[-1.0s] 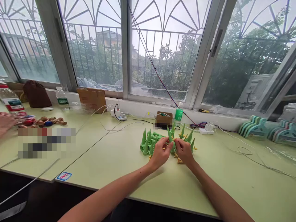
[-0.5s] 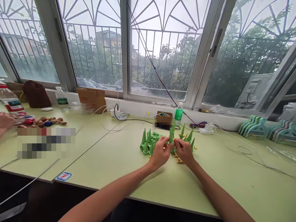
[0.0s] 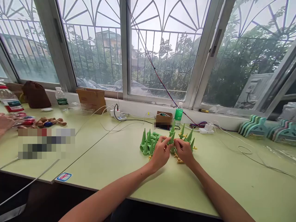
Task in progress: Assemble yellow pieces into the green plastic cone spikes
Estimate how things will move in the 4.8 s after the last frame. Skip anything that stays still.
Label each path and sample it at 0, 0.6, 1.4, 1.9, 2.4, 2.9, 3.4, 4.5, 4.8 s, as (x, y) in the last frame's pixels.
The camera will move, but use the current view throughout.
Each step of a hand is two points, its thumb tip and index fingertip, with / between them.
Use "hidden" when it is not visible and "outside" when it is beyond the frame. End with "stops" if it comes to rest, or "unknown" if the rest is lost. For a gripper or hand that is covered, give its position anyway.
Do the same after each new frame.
green plastic cone spike: (172, 139) (174, 141) (175, 139) (173, 143) (175, 145) (175, 147) (174, 147) (171, 140) (171, 140)
left hand: (172, 144)/(175, 140) (170, 144)/(176, 138) (170, 141)/(171, 149) (171, 139)/(175, 153) (172, 140)/(174, 152) (173, 142)/(172, 151) (173, 142)/(171, 148) stops

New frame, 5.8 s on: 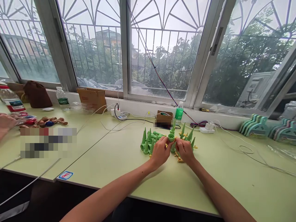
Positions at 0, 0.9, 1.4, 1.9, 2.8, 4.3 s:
right hand: (178, 139)/(179, 150) (176, 140)/(178, 148) (178, 139)/(177, 147) (177, 139)/(178, 147) (177, 138)/(178, 146) (174, 139)/(175, 142)

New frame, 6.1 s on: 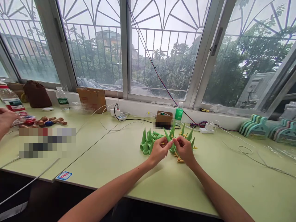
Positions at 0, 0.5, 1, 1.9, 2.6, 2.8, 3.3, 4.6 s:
green plastic cone spike: (168, 137) (168, 137) (170, 138) (171, 139) (173, 139) (172, 140) (174, 140) (176, 147)
left hand: (175, 142)/(168, 147) (175, 143)/(169, 147) (173, 143)/(169, 148) (172, 143)/(171, 142) (167, 134)/(167, 141) (170, 136)/(170, 143) (172, 138)/(169, 144) (174, 141)/(170, 142)

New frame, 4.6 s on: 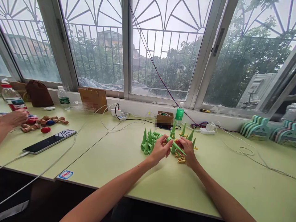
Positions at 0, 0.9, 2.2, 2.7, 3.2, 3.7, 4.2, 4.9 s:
green plastic cone spike: (177, 147) (175, 146) (172, 143) (172, 142) (169, 140) (173, 147) (173, 147) (172, 142)

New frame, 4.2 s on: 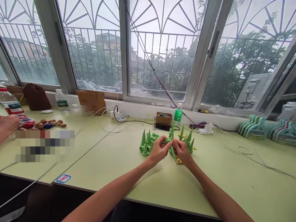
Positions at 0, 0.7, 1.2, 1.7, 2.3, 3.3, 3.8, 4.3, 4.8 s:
green plastic cone spike: (171, 148) (170, 144) (171, 142) (170, 140) (173, 140) (169, 145) (169, 143) (170, 139) (172, 140)
left hand: (173, 142)/(169, 145) (172, 146)/(173, 146) (170, 146)/(173, 143) (170, 144)/(170, 138) (168, 139)/(168, 149) (169, 139)/(168, 148) (170, 141)/(166, 149) (173, 143)/(167, 149) (174, 146)/(173, 148)

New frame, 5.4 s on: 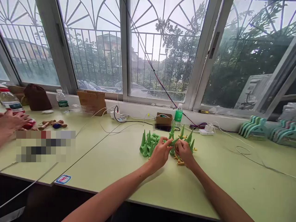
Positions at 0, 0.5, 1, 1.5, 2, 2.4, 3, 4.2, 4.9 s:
green plastic cone spike: (173, 142) (171, 141) (171, 142) (172, 145) (174, 148) (174, 150) (171, 143) stops
left hand: (171, 146)/(176, 141) (171, 144)/(170, 139) (170, 138)/(170, 147) (171, 140)/(171, 149) (173, 143)/(171, 149) (176, 147)/(171, 148) (175, 148)/(171, 146) (170, 146)/(169, 141) (170, 140)/(170, 146)

